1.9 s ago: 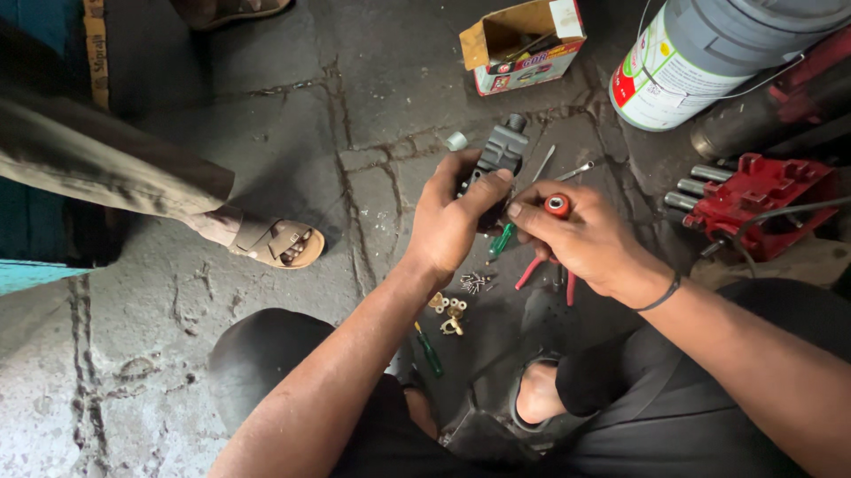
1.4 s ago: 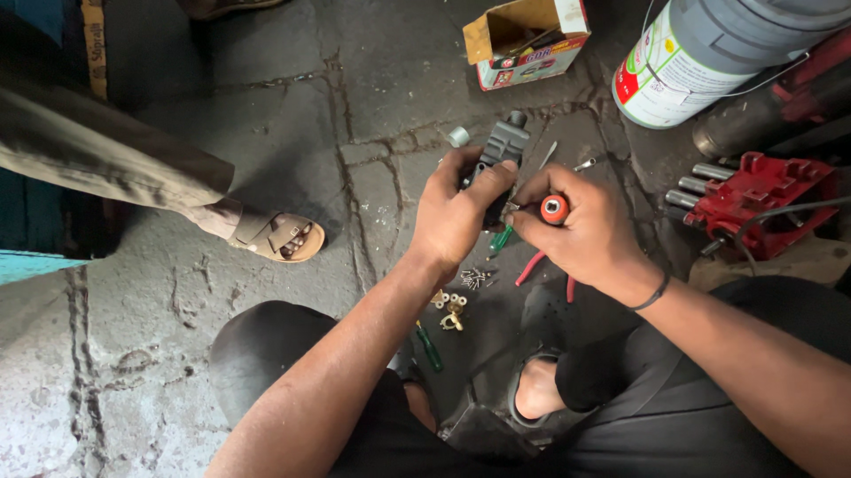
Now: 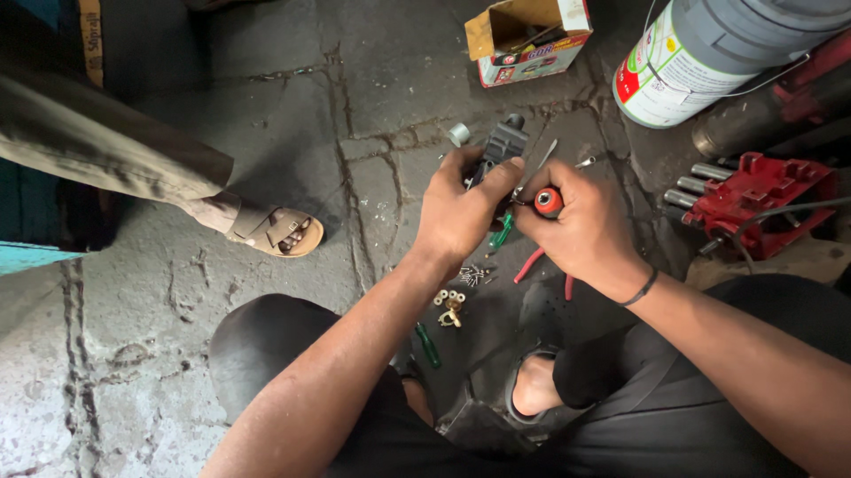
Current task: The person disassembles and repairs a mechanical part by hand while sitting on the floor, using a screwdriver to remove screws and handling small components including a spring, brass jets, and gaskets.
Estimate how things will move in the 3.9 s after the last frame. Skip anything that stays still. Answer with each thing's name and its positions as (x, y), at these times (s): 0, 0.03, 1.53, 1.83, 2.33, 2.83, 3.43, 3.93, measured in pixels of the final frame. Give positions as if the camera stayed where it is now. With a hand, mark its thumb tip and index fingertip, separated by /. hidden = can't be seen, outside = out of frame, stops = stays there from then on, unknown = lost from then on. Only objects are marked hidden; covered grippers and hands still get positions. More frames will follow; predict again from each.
black and grey mechanical part: (499, 159) (498, 160) (437, 129) (435, 116) (374, 91) (377, 106) (390, 107) (389, 108)
screwdriver with red and grey handle: (548, 202) (548, 201) (492, 266) (505, 222) (560, 138) (540, 160) stops
left hand: (515, 163)/(491, 159) (515, 163)/(492, 159) (431, 103)/(441, 128) (424, 93)/(438, 111) (327, 61)/(377, 68) (326, 90)/(377, 89) (337, 89)/(388, 89) (342, 91)/(396, 93)
right hand: (517, 208)/(533, 200) (517, 208)/(534, 201) (484, 275)/(489, 268) (489, 227)/(504, 234) (584, 144)/(568, 128) (585, 168)/(564, 152) (583, 168)/(566, 156) (581, 175)/(566, 160)

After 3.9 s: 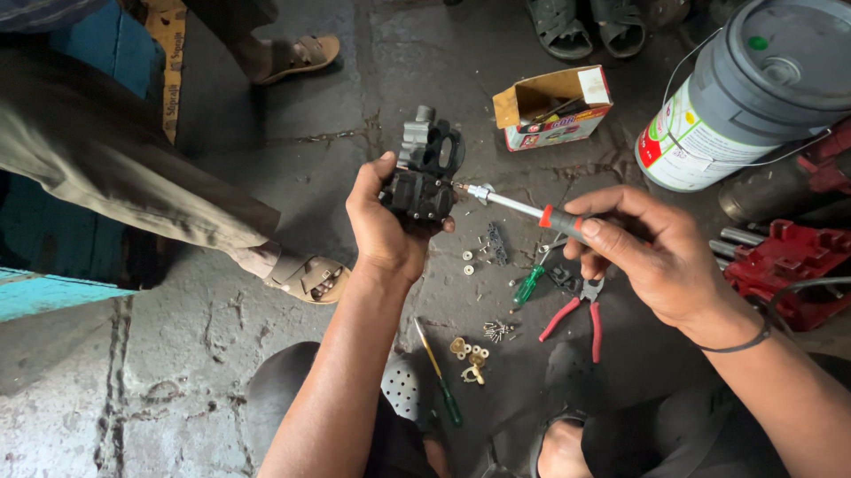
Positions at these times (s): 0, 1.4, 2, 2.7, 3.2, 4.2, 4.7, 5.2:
black and grey mechanical part: (423, 170) (431, 174) (448, 195) (432, 180) (441, 180) (430, 176) (438, 176) (431, 176)
screwdriver with red and grey handle: (555, 219) (546, 230) (550, 239) (544, 233) (555, 216) (553, 212) stops
left hand: (385, 157)/(429, 159) (403, 167)/(430, 162) (423, 182)/(445, 189) (404, 171)/(430, 170) (416, 175)/(437, 167) (402, 170)/(428, 161) (411, 172)/(434, 162) (399, 169)/(427, 160)
right hand: (589, 229)/(576, 216) (570, 242)/(550, 240) (567, 262)/(550, 225) (569, 256)/(557, 231) (613, 202)/(579, 221) (588, 238)/(575, 208) (633, 188)/(592, 218) (610, 214)/(590, 188)

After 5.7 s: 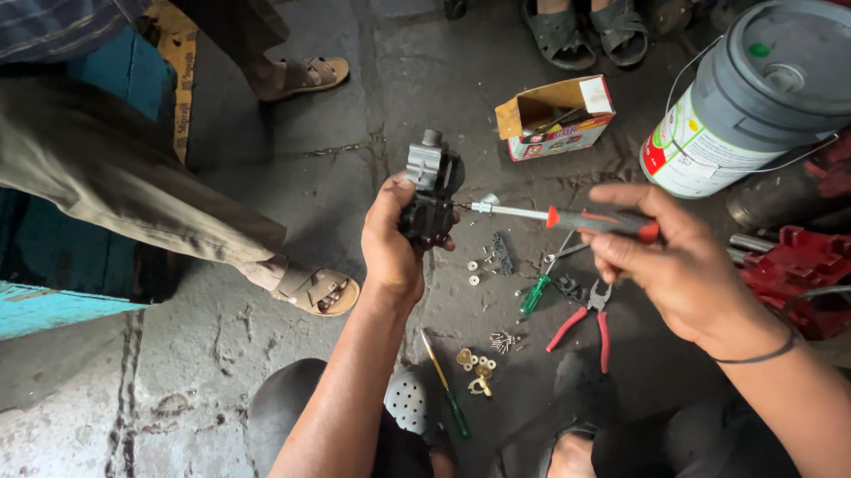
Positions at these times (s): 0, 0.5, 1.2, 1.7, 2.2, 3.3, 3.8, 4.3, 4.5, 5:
black and grey mechanical part: (431, 187) (426, 187) (434, 187) (431, 188) (437, 192) (495, 212) (524, 224) (522, 223) (520, 223) (511, 221)
screwdriver with red and grey handle: (560, 218) (552, 228) (565, 218) (559, 218) (565, 213) (576, 260) (582, 256) (581, 254) (580, 252) (568, 255)
left hand: (403, 186)/(427, 175) (398, 185)/(422, 173) (406, 185)/(431, 173) (401, 184)/(428, 175) (408, 187)/(433, 179) (471, 200)/(497, 199) (505, 215)/(524, 212) (503, 216)/(521, 212) (502, 216)/(520, 211) (493, 203)/(510, 216)
right hand: (603, 240)/(591, 211) (594, 261)/(583, 232) (608, 235)/(598, 207) (609, 238)/(594, 217) (612, 234)/(603, 205) (536, 252)/(542, 271) (540, 251)/(544, 255) (541, 256)/(543, 251) (539, 263)/(546, 252) (534, 248)/(541, 239)

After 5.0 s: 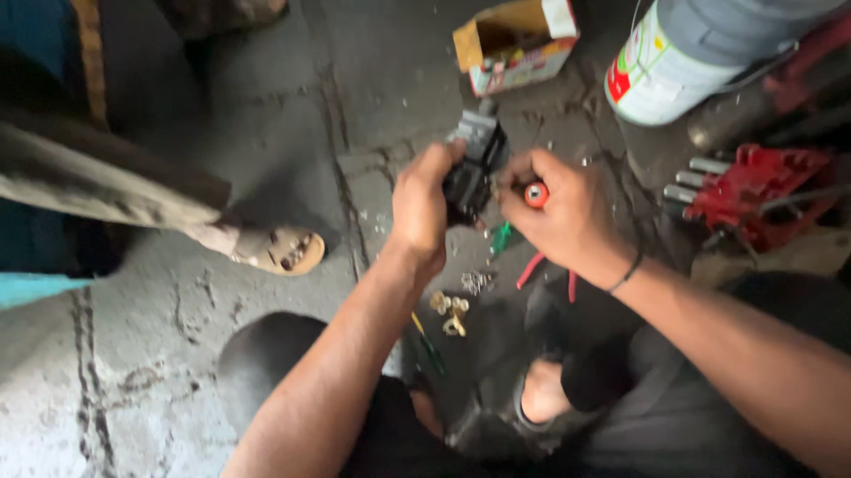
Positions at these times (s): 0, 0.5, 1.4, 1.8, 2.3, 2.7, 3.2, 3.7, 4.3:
black and grey mechanical part: (473, 162) (466, 165) (383, 131) (390, 138) (398, 136) (394, 134) (377, 142) (393, 133) (394, 137)
screwdriver with red and grey handle: (536, 195) (519, 204) (500, 251) (515, 262) (530, 273) (541, 136) (585, 144) (524, 197) (521, 199)
left hand: (452, 143)/(472, 157) (440, 136)/(467, 149) (349, 108)/(384, 119) (360, 114)/(393, 124) (369, 111)/(401, 126) (358, 97)/(395, 107) (333, 125)/(379, 133) (348, 124)/(389, 127) (350, 124)/(392, 131)
right hand: (500, 190)/(507, 180) (493, 191)/(498, 189) (486, 262)/(494, 255) (502, 287)/(506, 285) (495, 234)/(505, 219) (541, 151)/(557, 118) (640, 145)/(634, 143) (541, 220)/(515, 188) (539, 215)/(510, 191)

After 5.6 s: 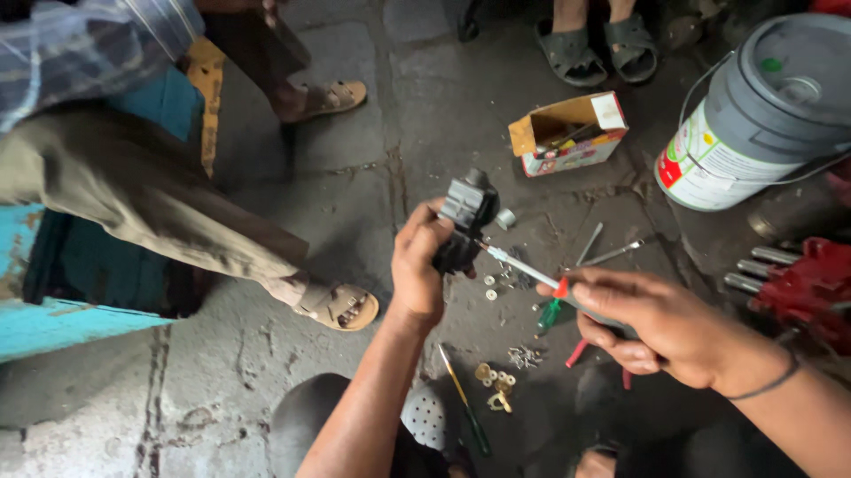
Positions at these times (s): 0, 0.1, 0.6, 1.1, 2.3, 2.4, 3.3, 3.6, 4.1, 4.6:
screwdriver with red and grey handle: (569, 291) (572, 288) (574, 286) (576, 256) (573, 251) (571, 257) (577, 245) (574, 240) (571, 235) (576, 244)
left hand: (440, 225)/(463, 205) (445, 225)/(463, 207) (460, 223)/(470, 217) (444, 215)/(463, 219) (438, 220)/(457, 220) stops
right hand: (581, 288)/(543, 294) (581, 288)/(553, 294) (579, 307)/(565, 276) (631, 234)/(576, 241) (641, 235)/(611, 240) (633, 244)/(607, 254) (639, 241)/(618, 227) (634, 251)/(628, 224) (629, 258)/(620, 227) (631, 242)/(624, 228)

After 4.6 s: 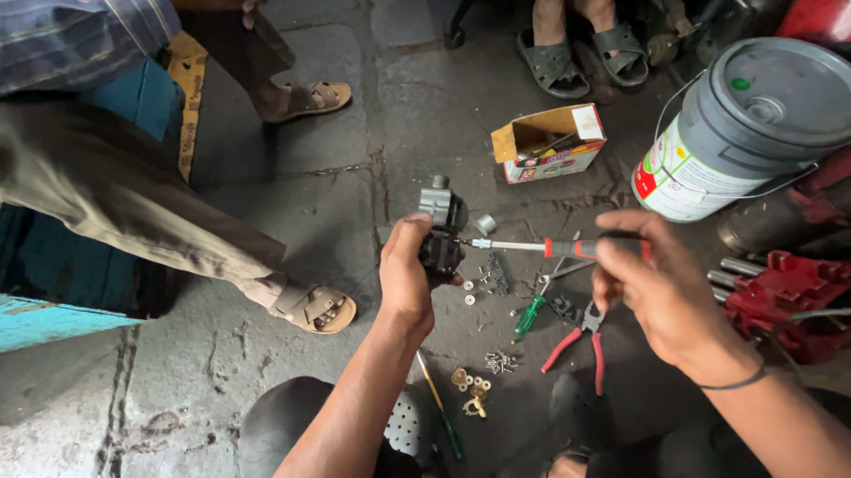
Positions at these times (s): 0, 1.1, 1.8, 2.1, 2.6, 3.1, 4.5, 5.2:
black and grey mechanical part: (440, 228) (435, 225) (438, 224) (440, 223) (501, 247) (516, 255) (449, 233) (422, 219)
screwdriver with red and grey handle: (557, 248) (552, 243) (552, 273) (565, 248) (568, 284) (559, 276) (521, 362) (523, 246)
left hand: (420, 221)/(438, 218) (415, 218)/(433, 213) (417, 216)/(434, 212) (417, 213)/(441, 217) (488, 238)/(499, 235) (503, 245)/(512, 243) (425, 215)/(453, 223) (390, 207)/(421, 211)
right hand: (611, 247)/(604, 233) (607, 262)/(602, 233) (580, 289)/(574, 268) (600, 274)/(560, 264) (540, 273)/(518, 293) (525, 290)/(531, 284) (517, 370)/(522, 370) (530, 279)/(523, 242)

